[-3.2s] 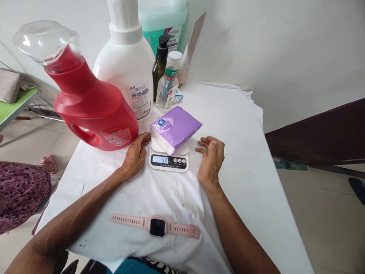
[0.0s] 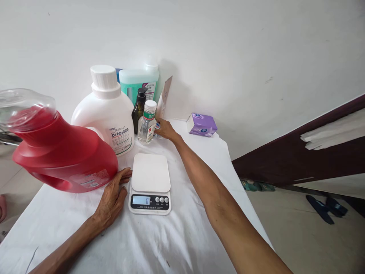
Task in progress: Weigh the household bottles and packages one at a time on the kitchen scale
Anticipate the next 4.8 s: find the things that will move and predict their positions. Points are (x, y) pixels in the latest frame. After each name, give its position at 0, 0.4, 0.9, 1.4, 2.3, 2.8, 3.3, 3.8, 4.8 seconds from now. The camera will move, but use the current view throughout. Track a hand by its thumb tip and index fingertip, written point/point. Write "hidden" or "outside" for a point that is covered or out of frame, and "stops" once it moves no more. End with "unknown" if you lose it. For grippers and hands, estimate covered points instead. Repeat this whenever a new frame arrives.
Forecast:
white and blue soap box: (156, 129) (167, 137) (150, 170) (149, 173) (149, 173) (149, 173) (149, 173) (149, 173) (205, 113)
right hand: (150, 129)/(153, 126) (165, 143)/(167, 136) (151, 178)/(145, 160) (157, 173)/(160, 158) (178, 172)/(173, 177) (177, 172)/(173, 177) (164, 169)/(167, 158) (157, 174)/(164, 155) (198, 118)/(205, 111)

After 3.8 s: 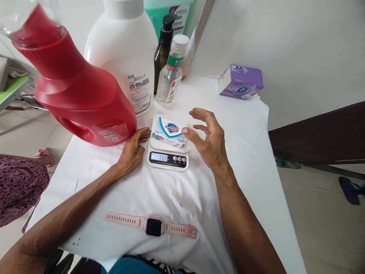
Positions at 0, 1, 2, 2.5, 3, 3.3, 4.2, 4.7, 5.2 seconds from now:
white and blue soap box: (171, 132) (254, 58) (253, 69) stops
clear bottle with green label: (172, 71) (172, 71) (169, 78) (186, 83) (205, 93) (196, 106) (193, 108) stops
right hand: (181, 129)/(190, 111) (242, 66)/(255, 54) (157, 88)/(172, 69) (167, 96)/(183, 84) (168, 122)/(187, 97) (167, 125)/(185, 107) (220, 149)/(210, 152) (219, 148)/(209, 152) (217, 148)/(208, 152)

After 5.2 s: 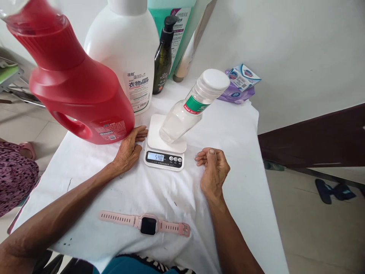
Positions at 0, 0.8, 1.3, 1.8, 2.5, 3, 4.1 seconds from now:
clear bottle with green label: (190, 109) (203, 99) (228, 45) (228, 51) (236, 40) stops
beige squeeze tube: (193, 43) (193, 43) (193, 43) (193, 43) (193, 39) (193, 45) (207, 88)
right hand: (212, 148)/(203, 153) (179, 112)/(196, 104) (207, 62)/(227, 54) (207, 68)/(228, 57) (180, 61)/(200, 47) (179, 61)/(188, 55) (168, 125)/(176, 119)

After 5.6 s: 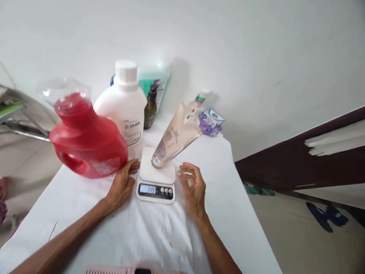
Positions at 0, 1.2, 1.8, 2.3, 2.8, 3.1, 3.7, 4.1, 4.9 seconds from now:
beige squeeze tube: (177, 135) (200, 106) (204, 106) (211, 101) stops
dark green pump bottle: (151, 107) (151, 107) (151, 107) (149, 107) (167, 108) (181, 126) (168, 144) (168, 144) (168, 141)
right hand: (178, 169)/(181, 164) (187, 115)/(192, 115) (180, 122)/(191, 117) (143, 92)/(148, 90) (164, 90)/(170, 92) (179, 103)/(184, 111) (164, 128)/(170, 131) (161, 136)/(173, 129) (199, 165)/(188, 167)

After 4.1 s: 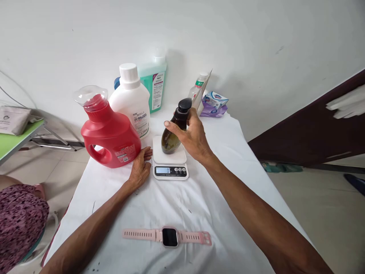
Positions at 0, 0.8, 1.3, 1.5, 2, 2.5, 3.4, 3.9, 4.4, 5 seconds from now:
dark green pump bottle: (175, 129) (175, 127) (175, 127) (175, 127) (173, 128) (199, 113) (213, 102) (214, 96) stops
white detergent jug: (130, 105) (130, 105) (130, 105) (130, 105) (130, 105) (130, 105) (130, 105) (130, 105) (132, 105) (149, 103)
right hand: (167, 120)/(177, 114) (207, 144)/(197, 149) (207, 146)/(197, 152) (203, 145)/(197, 150) (162, 137)/(177, 120) (186, 115)/(202, 108) (199, 103)/(217, 97) (168, 104)/(175, 95) (135, 113)/(130, 101) (148, 106)/(153, 93)

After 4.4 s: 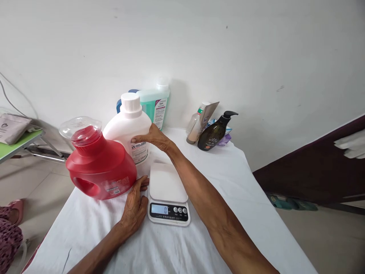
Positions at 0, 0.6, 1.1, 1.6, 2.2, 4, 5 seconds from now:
white detergent jug: (129, 133) (148, 132) (181, 127) (206, 133) (194, 146) (194, 155) (202, 149)
left hand: (143, 200)/(147, 177) (143, 200)/(146, 178) (143, 199)/(147, 178) (143, 199)/(147, 177) (142, 200)/(147, 177) (144, 199)/(147, 177) (171, 164)/(155, 140)
right hand: (132, 142)/(129, 126) (147, 135)/(154, 121) (179, 126)/(192, 114) (198, 144)/(216, 123) (184, 160)/(203, 130) outside (195, 181)/(211, 149)

